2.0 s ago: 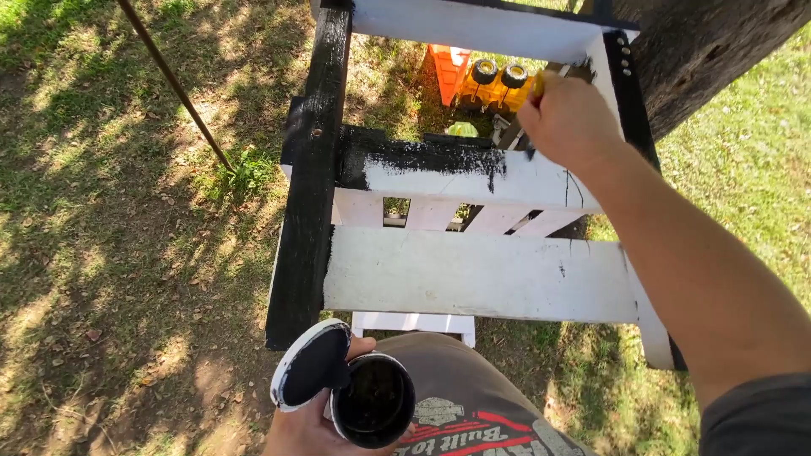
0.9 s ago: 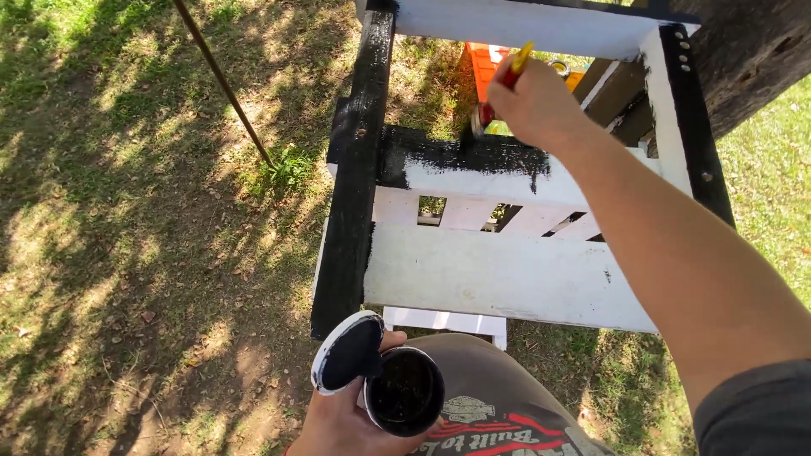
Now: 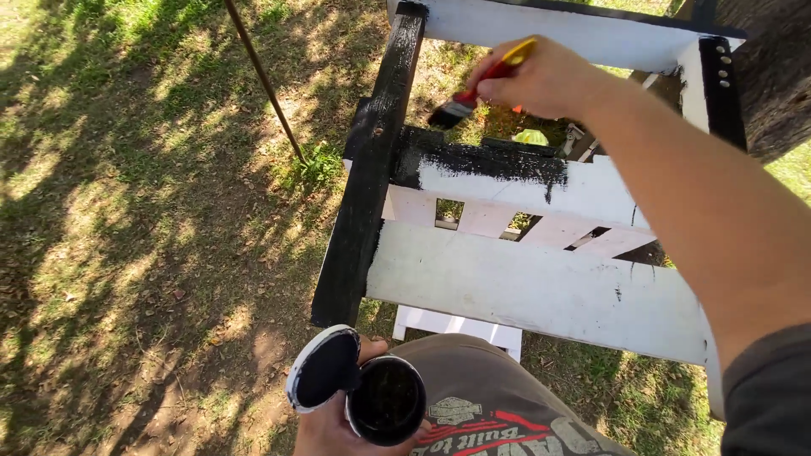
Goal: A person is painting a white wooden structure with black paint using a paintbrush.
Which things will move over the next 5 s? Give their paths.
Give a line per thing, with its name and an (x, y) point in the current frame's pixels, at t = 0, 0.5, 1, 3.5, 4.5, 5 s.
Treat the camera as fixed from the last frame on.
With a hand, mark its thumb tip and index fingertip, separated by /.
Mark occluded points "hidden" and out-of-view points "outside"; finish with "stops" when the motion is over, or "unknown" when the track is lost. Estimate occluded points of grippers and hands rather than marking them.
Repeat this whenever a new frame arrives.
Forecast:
paintbrush with red and yellow handle: (479, 86) (486, 115) (500, 115) (620, 385) (527, 364) (625, 261)
small can of black paint with flip lid: (384, 400) (402, 412) (390, 423) (444, 327) (452, 331) (456, 316)
left hand: (426, 414)/(384, 349) (446, 433)/(391, 359) (415, 447)/(374, 369) (466, 348)/(439, 278) (464, 345)/(449, 282) (476, 349)/(452, 273)
right hand: (479, 90)/(471, 96) (472, 119)/(490, 124) (487, 119)/(494, 119) (671, 407)/(669, 432) (510, 391)/(513, 342) (668, 244)/(637, 246)

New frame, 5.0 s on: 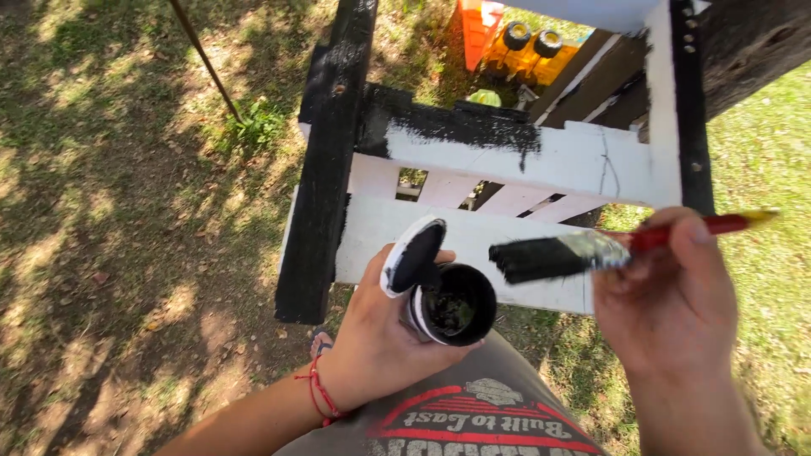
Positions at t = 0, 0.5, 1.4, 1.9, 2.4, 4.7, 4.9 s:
paintbrush with red and yellow handle: (634, 242) (698, 132) (599, 108) (602, 109) (614, 119) (572, 401) (547, 393)
small can of black paint with flip lid: (452, 304) (441, 310) (414, 338) (409, 338) (404, 338) (447, 332) (453, 339)
left hand: (474, 337)/(446, 257) (464, 344)/(442, 272) (443, 369)/(420, 298) (438, 369)/(414, 299) (434, 372)/(409, 299) (459, 345)/(449, 281) (461, 350)/(452, 285)
right hand: (681, 224)/(648, 225) (726, 128)/(708, 128) (606, 89)/(598, 106) (611, 89)/(602, 105) (621, 101)/(614, 120) outside outside/(579, 436)

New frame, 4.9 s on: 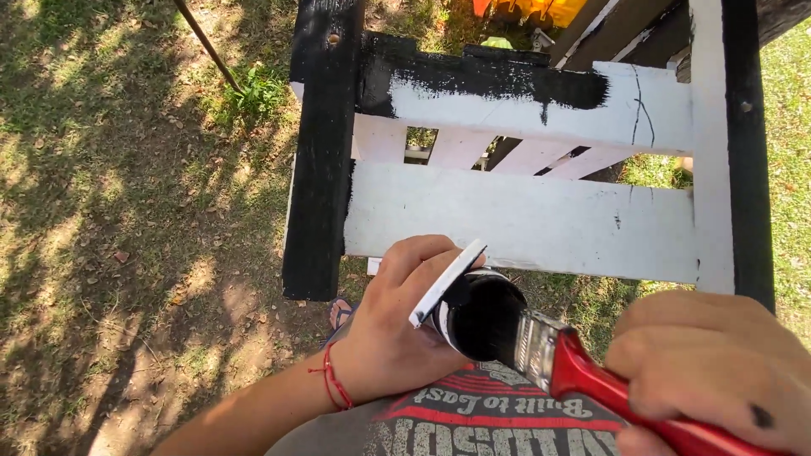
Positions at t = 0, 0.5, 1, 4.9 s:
paintbrush with red and yellow handle: (589, 374) (594, 361) (805, 293) hidden
small can of black paint with flip lid: (479, 315) (478, 318) (538, 300) (600, 226)
left hand: (488, 325)/(477, 257) (487, 330)/(474, 255) (549, 345)/(535, 252) (717, 71)/(682, 31)
right hand: (602, 445)/(626, 419) (629, 394)/(638, 388) outside unknown

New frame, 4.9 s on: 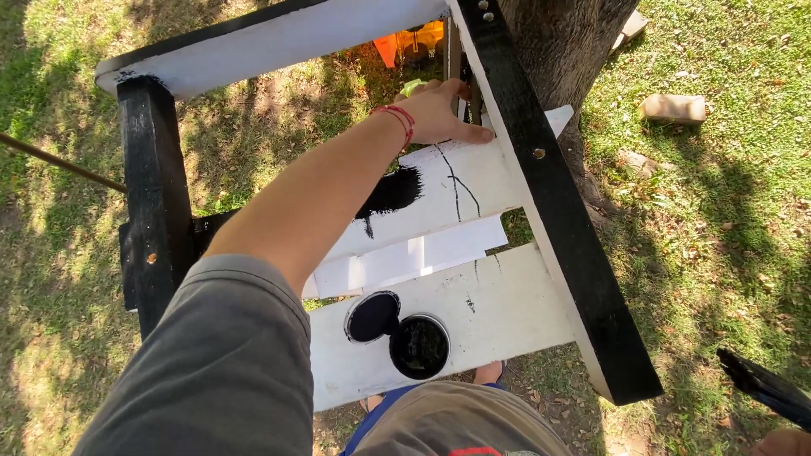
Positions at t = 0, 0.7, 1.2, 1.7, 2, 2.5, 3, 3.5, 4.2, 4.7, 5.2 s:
paintbrush with red and yellow handle: hidden (798, 352) (535, 149) (480, 156) (474, 150) (460, 153) (431, 148) (442, 129) (422, 147) (429, 133) (438, 148)
small can of black paint with flip lid: (418, 346) (418, 346) (423, 344) (396, 381) outside outside outside outside stops
left hand: (492, 137)/(465, 98) (292, 325)/(317, 312) (457, 394)/(402, 326) (422, 414)/(377, 362) outside/(338, 442) outside outside outside outside stops

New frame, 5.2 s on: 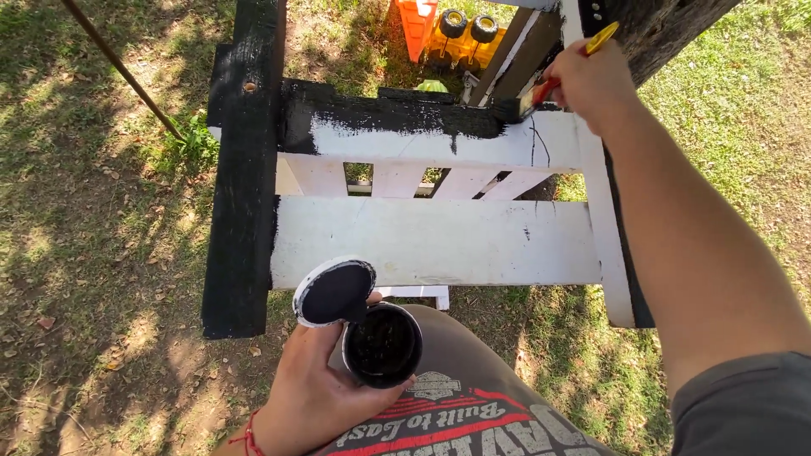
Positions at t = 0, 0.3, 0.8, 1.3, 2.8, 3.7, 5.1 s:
paintbrush with red and yellow handle: (551, 84) (546, 78) (562, 55) (572, 65) (597, 58) (584, 89) (565, 83)
small can of black paint with flip lid: (380, 345) (381, 344) (377, 347) (377, 348) (371, 339) (371, 339) (362, 346)
left hand: (407, 377)/(377, 299) (406, 376)/(375, 299) (404, 379)/(372, 301) (405, 382)/(373, 301) (399, 378)/(370, 297) (398, 375)/(372, 295) (391, 386)/(362, 304)
right hand: (560, 64)/(549, 71) (549, 61)/(542, 67) (577, 39)/(558, 42) (577, 57)/(582, 55) (610, 43)/(619, 49) (587, 80)/(596, 87) (560, 75)/(569, 86)

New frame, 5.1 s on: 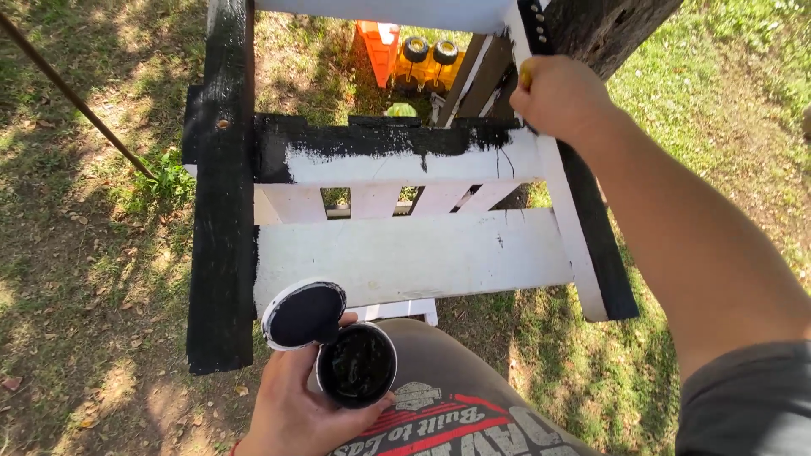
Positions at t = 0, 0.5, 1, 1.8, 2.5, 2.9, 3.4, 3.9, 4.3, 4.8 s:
paintbrush with red and yellow handle: (523, 101) (526, 101) (520, 88) (532, 97) (567, 357) (473, 354) (474, 358) (525, 237) (644, 126) (538, 96)
small can of black paint with flip lid: (355, 365) (355, 363) (362, 358) (357, 362) (379, 326) (384, 332) (387, 337) (381, 324) (376, 336) (371, 348)
left hand: (386, 401)/(352, 323) (384, 400)/(351, 321) (388, 395)/(358, 315) (388, 398)/(357, 317) (399, 352)/(371, 281) (403, 359)/(373, 282) (405, 364)/(369, 280) (404, 359)/(370, 286) (401, 368)/(368, 293) (396, 378)/(363, 305)
right hand: (518, 94)/(528, 103) (527, 89)/(536, 96) (528, 73)/(518, 79) (531, 80)/(534, 92) (597, 365)/(618, 377) (463, 388)/(459, 341) (436, 392)/(436, 331) (560, 212)/(548, 226) (640, 115)/(641, 125) (527, 93)/(537, 112)

